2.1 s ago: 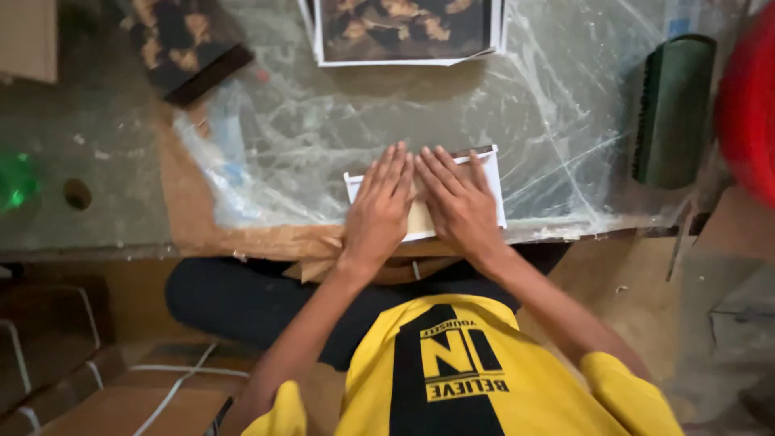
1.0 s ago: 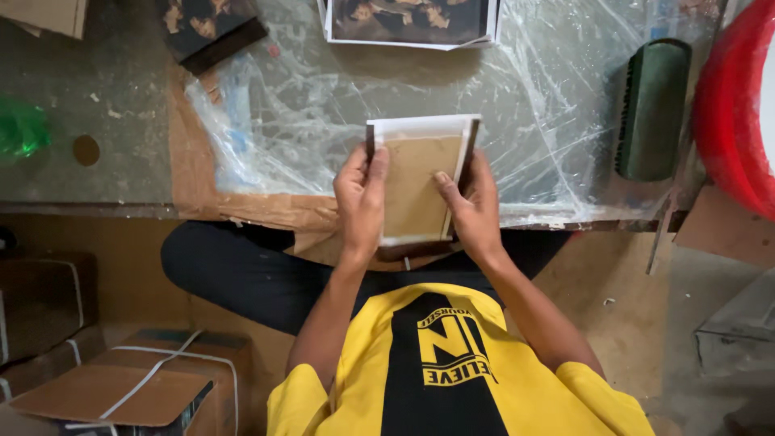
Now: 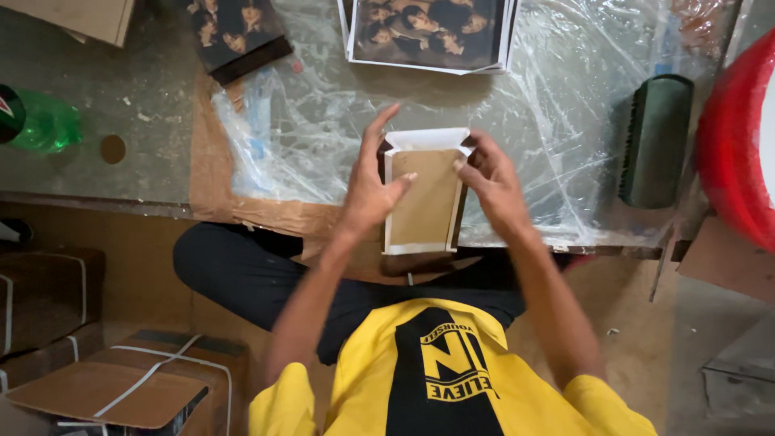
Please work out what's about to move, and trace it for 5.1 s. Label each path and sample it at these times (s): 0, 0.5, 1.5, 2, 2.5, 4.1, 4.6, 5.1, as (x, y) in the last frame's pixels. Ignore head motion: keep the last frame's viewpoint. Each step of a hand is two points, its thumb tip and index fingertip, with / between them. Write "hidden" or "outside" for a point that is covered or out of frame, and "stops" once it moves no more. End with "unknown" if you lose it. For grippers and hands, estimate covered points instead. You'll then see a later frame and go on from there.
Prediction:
paper-wrapped cardboard box lid: (425, 196) (420, 204) (434, 199) (540, 176) (604, 224) (626, 242) (626, 237) (627, 232)
strip of brown packing tape: (321, 220) (321, 220) (321, 220) (325, 162) (358, 161) (240, 229) (201, 240) (207, 248)
left hand: (417, 176)/(396, 105) (410, 174)/(408, 133) (414, 249)/(383, 205) (344, 197)/(294, 174) (360, 161)/(316, 130) (205, 247)/(199, 229) (129, 267)/(123, 248) (193, 259)/(180, 246)
right hand: (458, 161)/(455, 138) (443, 168)/(434, 134) (457, 219)/(455, 184) (593, 191)/(613, 192) (673, 251)/(685, 233) (720, 297)/(696, 274) unknown

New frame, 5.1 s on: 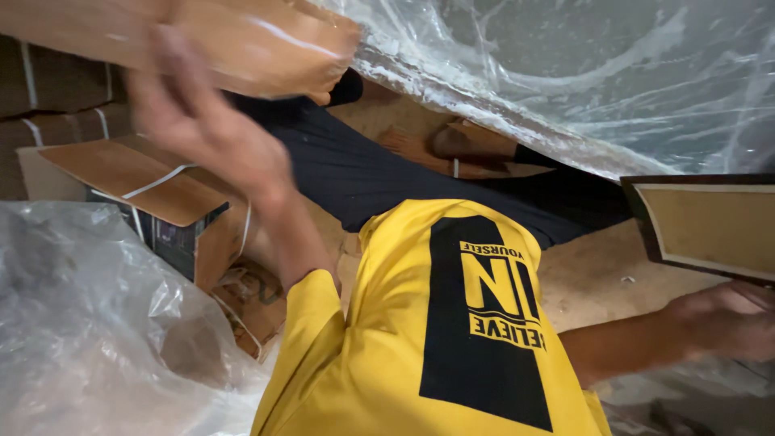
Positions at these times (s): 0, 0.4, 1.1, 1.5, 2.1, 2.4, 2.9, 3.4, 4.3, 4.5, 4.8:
paper-wrapped cardboard box lid: (712, 228) (733, 239) (734, 244) (749, 245) (744, 249) (742, 269) (747, 263) (719, 257) (743, 247) stops
strip of brown packing tape: (212, 39) (465, 68) (479, 102) (478, 112) (472, 118) (478, 115) (469, 118) (466, 109) stops
left hand: (186, 50)/(166, 19) (505, 113)/(513, 92) (511, 140)/(525, 118) (529, 144)/(536, 134) (546, 159)/(545, 157) (560, 161)/(566, 156) (544, 168)/(553, 160) (564, 197)/(575, 169) (357, 59)/(357, 50) (375, 74)/(377, 65) (404, 87)/(407, 79)
right hand: outside outside outside outside outside outside outside outside/(774, 312) outside outside outside

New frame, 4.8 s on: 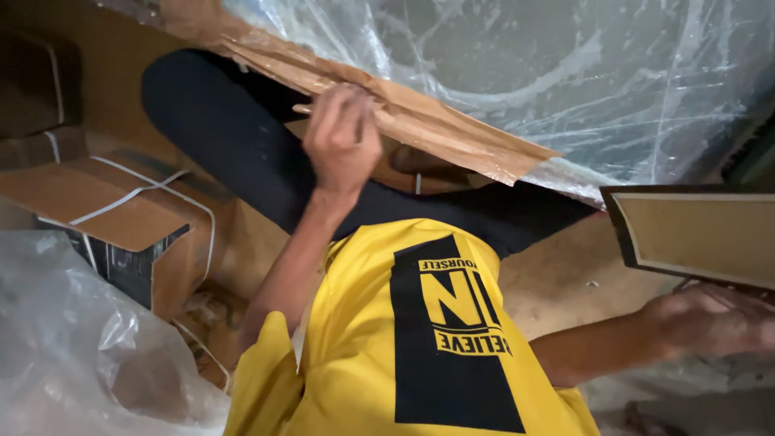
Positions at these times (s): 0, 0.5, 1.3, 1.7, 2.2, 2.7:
paper-wrapped cardboard box lid: (700, 233) (703, 252) (711, 287) (704, 286) (690, 251) (678, 261)
strip of brown packing tape: (430, 124) (435, 100) (460, 85) (433, 100) (440, 95) (449, 101)
left hand: (369, 106)/(372, 99) (524, 145)/(530, 144) (440, 99)/(444, 77) (539, 184)/(544, 164) (414, 120)/(380, 72) (521, 163)/(521, 123)
right hand: outside (765, 336)/(761, 298) (755, 366)/outside (741, 353)/outside (744, 316)/outside (751, 327)/(756, 296)

